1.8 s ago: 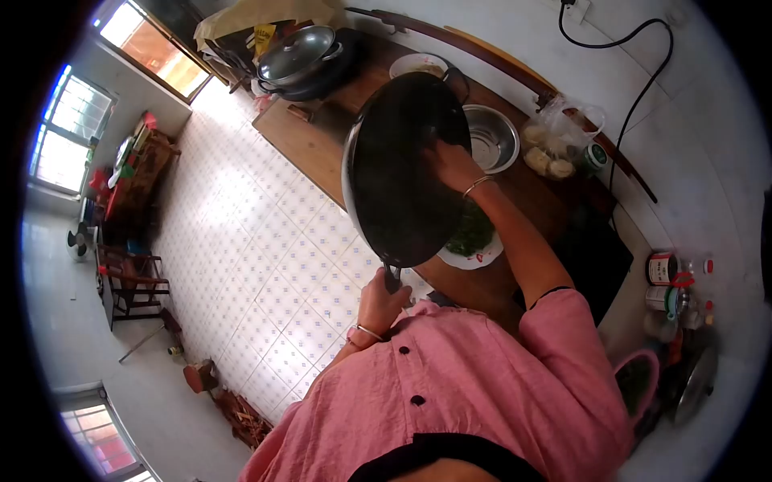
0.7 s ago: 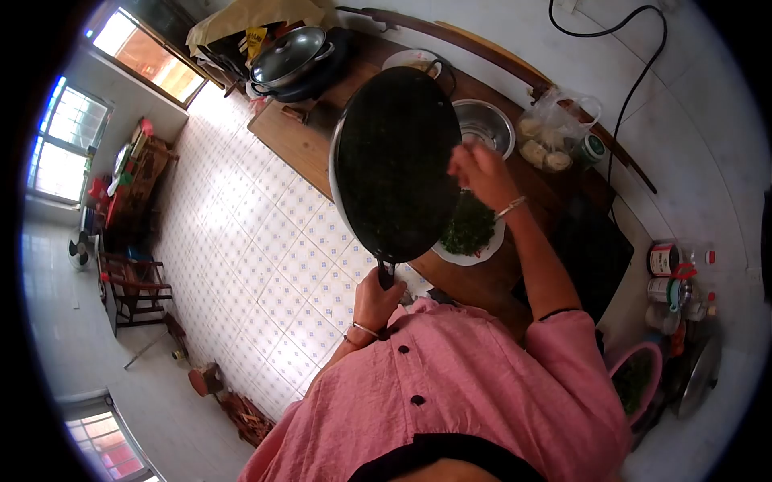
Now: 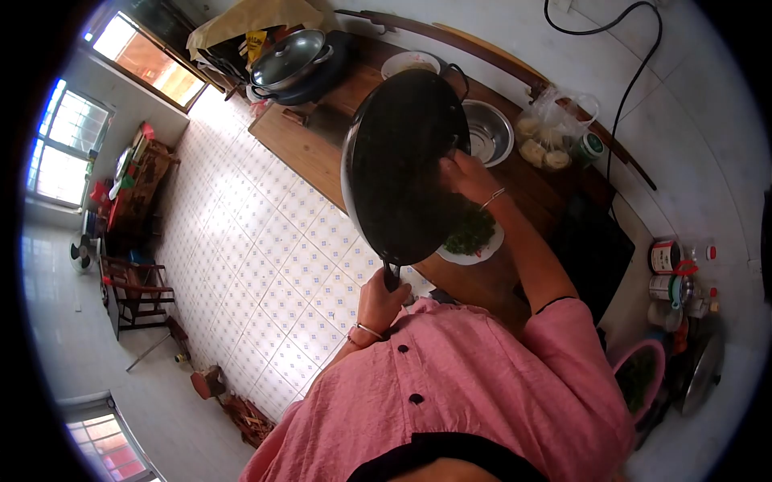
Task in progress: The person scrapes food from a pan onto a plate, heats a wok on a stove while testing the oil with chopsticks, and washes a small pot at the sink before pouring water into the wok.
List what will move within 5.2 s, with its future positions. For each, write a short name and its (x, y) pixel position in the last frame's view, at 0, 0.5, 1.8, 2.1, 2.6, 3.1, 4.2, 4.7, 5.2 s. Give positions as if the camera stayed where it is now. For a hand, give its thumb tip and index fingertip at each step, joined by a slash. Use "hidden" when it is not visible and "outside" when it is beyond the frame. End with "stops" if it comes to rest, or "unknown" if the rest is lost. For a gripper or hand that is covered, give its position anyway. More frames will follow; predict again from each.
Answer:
metal spatula: (444, 176) (485, 191) (426, 74) (387, 136) (371, 161) (374, 164) (425, 101) (461, 73) (456, 110)
right hand: (442, 162)/(444, 169) (490, 166)/(486, 173) (455, 41)/(439, 61) (383, 118)/(394, 139) (364, 151)/(374, 165) (369, 172)/(380, 173) (431, 76)/(425, 89) (497, 61)/(483, 67) (473, 90)/(462, 101)

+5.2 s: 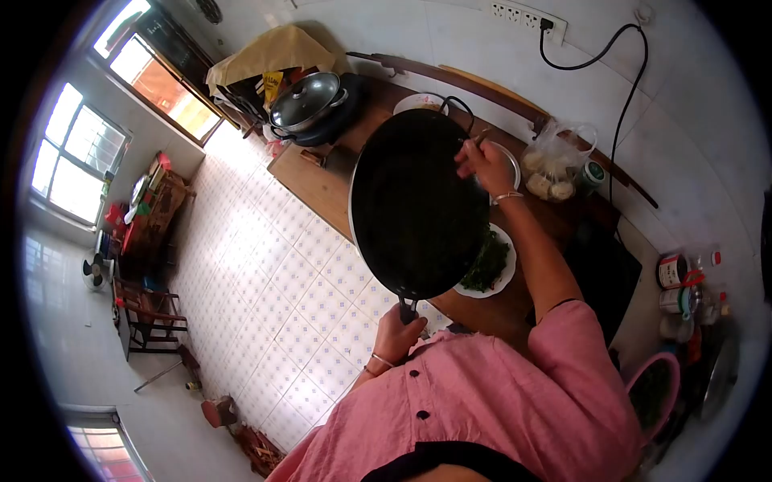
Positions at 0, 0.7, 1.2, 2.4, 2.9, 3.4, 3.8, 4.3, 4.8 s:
metal spatula: (466, 153) (471, 160) (494, 164) (463, 176) (460, 168) (468, 170) (448, 165) (471, 190) (465, 192)
right hand: (480, 134)/(470, 145) (465, 153)/(467, 164) (517, 145)/(506, 152) (455, 173)/(466, 180) (456, 166)/(463, 170) (461, 171)/(469, 178) (443, 168)/(444, 161) (465, 195)/(472, 201) (460, 191)/(470, 193)

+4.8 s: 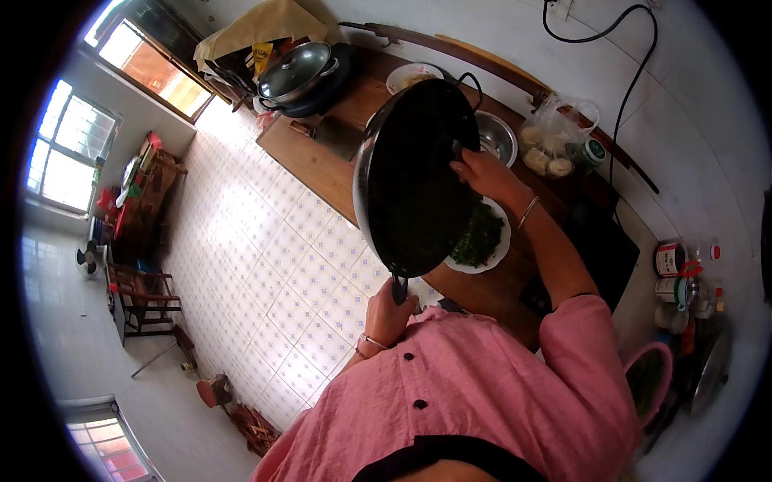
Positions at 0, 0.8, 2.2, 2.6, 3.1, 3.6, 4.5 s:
metal spatula: (458, 161) (433, 127) (405, 166) (412, 179) (413, 212) (450, 181) (484, 171)
right hand: (453, 161)/(464, 163) (426, 136)/(434, 136) (396, 174)/(403, 175) (403, 183)/(406, 188) (404, 216)/(407, 217) (445, 179)/(446, 184) (490, 154)/(485, 160)

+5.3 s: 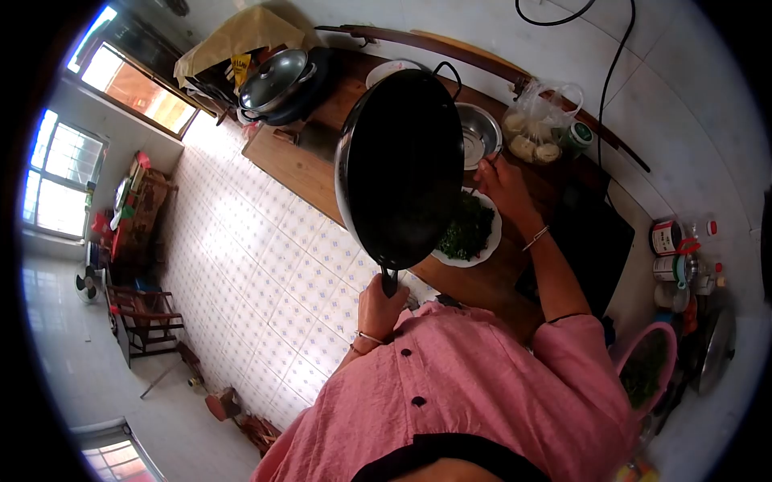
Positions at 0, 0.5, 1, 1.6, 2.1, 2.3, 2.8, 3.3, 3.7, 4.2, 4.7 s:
metal spatula: (476, 184) (443, 179) (480, 191) (446, 150) (411, 159) (407, 138) (404, 144) (436, 112) (442, 100) (423, 147) (446, 157)
right hand: (482, 163)/(481, 167) (446, 158)/(442, 166) (484, 171)/(482, 177) (437, 140)/(445, 148) (405, 152)/(414, 152) (395, 144)/(403, 145) (397, 147)/(403, 152) (428, 108)/(438, 112) (437, 92)/(444, 100) (415, 145)/(422, 148) (443, 143)/(445, 151)

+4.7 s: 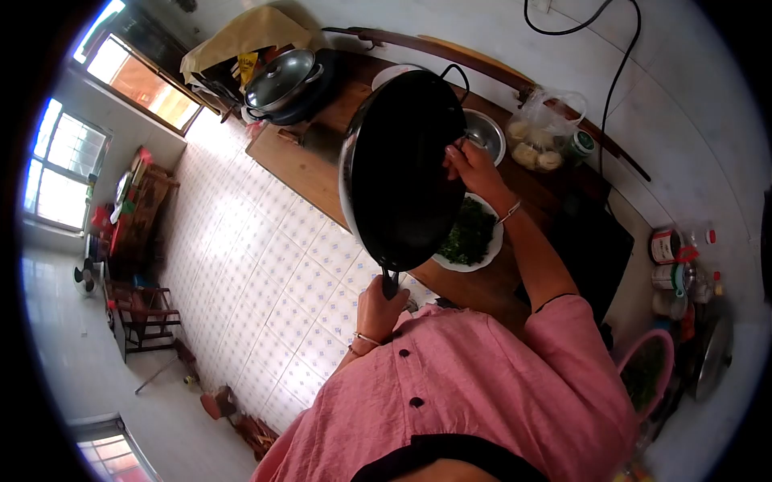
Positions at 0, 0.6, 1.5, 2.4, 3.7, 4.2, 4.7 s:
black wok with wooden handle: (402, 172) (397, 170) (389, 170) hidden (417, 162) (540, 215) (587, 240)
metal spatula: (450, 163) (454, 191) (492, 168) (502, 183) (506, 185) (569, 232) (608, 260)
right hand: (447, 149)/(449, 156) (463, 164)/(459, 175) (500, 150)/(493, 160) (531, 165)/(520, 172) (557, 191)/(542, 187) (610, 251)/(598, 244) (637, 284)/(629, 276)

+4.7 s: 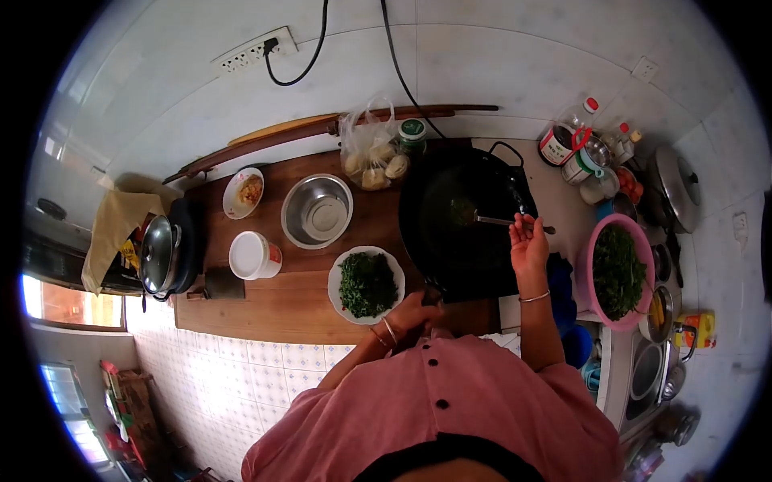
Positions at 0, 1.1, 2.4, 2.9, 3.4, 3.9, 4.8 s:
black wok with wooden handle: (464, 219) (481, 203) stops
metal spatula: (497, 221) (433, 238) (312, 296) (301, 304) (297, 300) (308, 310) (308, 296)
left hand: (439, 310)/(439, 308) (439, 258)/(451, 254) (322, 299)/(325, 302) (301, 308)/(302, 312) (291, 303)/(301, 299) (304, 312)/(312, 313) (300, 298)/(306, 296)
right hand: (542, 217)/(527, 217) (490, 244)/(472, 240) (317, 340)/(308, 319) (313, 333)/(302, 316) (304, 334)/(297, 318) (305, 312)/(307, 308) (305, 303)/(309, 299)

